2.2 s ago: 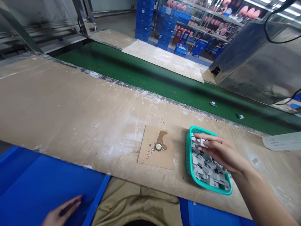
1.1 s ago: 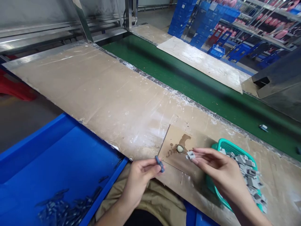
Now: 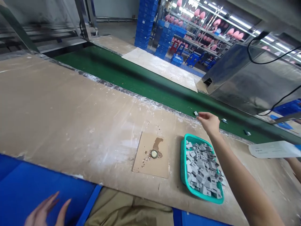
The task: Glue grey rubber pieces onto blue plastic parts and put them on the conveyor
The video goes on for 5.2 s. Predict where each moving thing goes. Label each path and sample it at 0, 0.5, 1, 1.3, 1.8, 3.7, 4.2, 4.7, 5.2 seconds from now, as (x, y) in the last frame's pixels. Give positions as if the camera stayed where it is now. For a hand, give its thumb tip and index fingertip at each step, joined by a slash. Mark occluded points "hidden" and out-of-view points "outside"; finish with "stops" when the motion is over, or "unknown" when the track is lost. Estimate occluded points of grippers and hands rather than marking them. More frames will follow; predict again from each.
grey rubber piece: (196, 113) (204, 124) (204, 124) (204, 124) (204, 124) (204, 124) (204, 124) (204, 124) hidden
blue plastic part: (195, 114) (203, 124) (203, 124) (203, 124) (203, 124) (203, 124) (203, 124) (203, 124) hidden
grey rubber piece: hidden hidden (193, 144) (171, 152) (150, 158) (199, 118) stops
blue plastic part: hidden hidden outside (48, 224) (79, 218) (197, 117) stops
grey rubber piece: hidden hidden hidden hidden hidden hidden hidden (170, 153) (150, 158)
blue plastic part: hidden hidden hidden hidden hidden hidden hidden outside (71, 225)
right hand: (199, 117)/(197, 115) (187, 143)/(185, 143) (191, 144)/(193, 141) (174, 153)/(171, 145) (158, 157)/(152, 154) (197, 135)/(193, 133) (191, 147)/(187, 146) (172, 153)/(167, 147) (157, 158)/(153, 155)

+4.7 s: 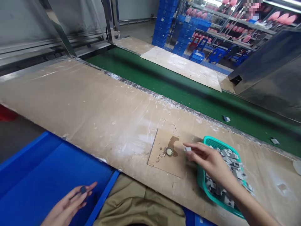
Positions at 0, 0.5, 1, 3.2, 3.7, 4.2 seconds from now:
grey rubber piece: (188, 150) (167, 153) (165, 170) (238, 109) stops
blue plastic part: (83, 190) (103, 193) (151, 163) (234, 110) stops
grey rubber piece: hidden hidden hidden hidden (215, 146) (193, 168)
left hand: (91, 192)/(92, 186) (109, 193)/(110, 189) (148, 166)/(148, 162) unknown
right hand: (189, 152)/(184, 146) (172, 154)/(168, 151) (170, 175)/(172, 168) (219, 144)/(217, 144) (215, 148)/(218, 149) (196, 173)/(197, 168)

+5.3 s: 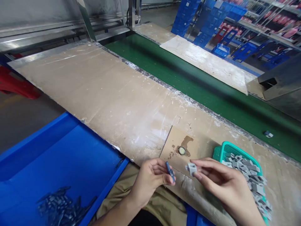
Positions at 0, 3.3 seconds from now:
grey rubber piece: (192, 168) (283, 126)
blue plastic part: (170, 171) (289, 126)
right hand: (194, 172)/(192, 165) (198, 152)/(192, 148)

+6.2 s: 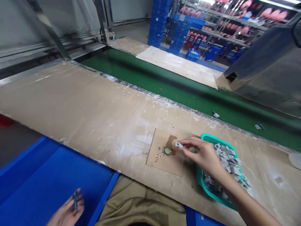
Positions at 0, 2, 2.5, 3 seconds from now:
grey rubber piece: (179, 145) (218, 112) stops
blue plastic part: (75, 200) (216, 111) stops
right hand: (181, 147)/(178, 144) (214, 127)/(212, 127) (202, 146)/(202, 146) (192, 149)/(192, 148)

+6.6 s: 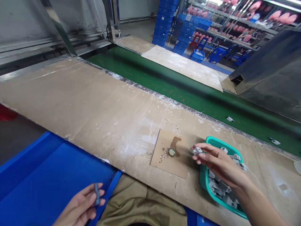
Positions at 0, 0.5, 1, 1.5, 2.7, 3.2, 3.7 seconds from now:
grey rubber piece: (197, 151) (176, 149) (168, 153) (169, 165) (231, 113) stops
blue plastic part: (97, 194) (136, 189) (135, 186) (163, 167) (228, 114) stops
left hand: (101, 193)/(100, 184) (145, 197)/(143, 188) (144, 187)/(146, 186) (166, 167)/(167, 165) unknown
right hand: (199, 151)/(194, 148) (179, 151)/(176, 147) (177, 154)/(173, 150) (178, 172)/(184, 168) (219, 147)/(213, 144) (220, 156)/(213, 154) (185, 156)/(181, 147)

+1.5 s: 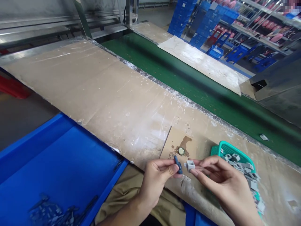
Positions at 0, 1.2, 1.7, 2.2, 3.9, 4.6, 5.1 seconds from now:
grey rubber piece: (190, 165) (277, 119) stops
blue plastic part: (178, 164) (270, 120) stops
grey rubber piece: hidden hidden hidden (198, 152) (276, 128) stops
grey rubber piece: hidden hidden hidden hidden hidden (234, 158) (184, 151)
right hand: (194, 172)/(200, 169) (234, 153)/(228, 148) (235, 162)/(225, 159) (198, 157)/(194, 147) (240, 128)/(237, 126) (232, 158)/(227, 155) (187, 152)/(182, 149)

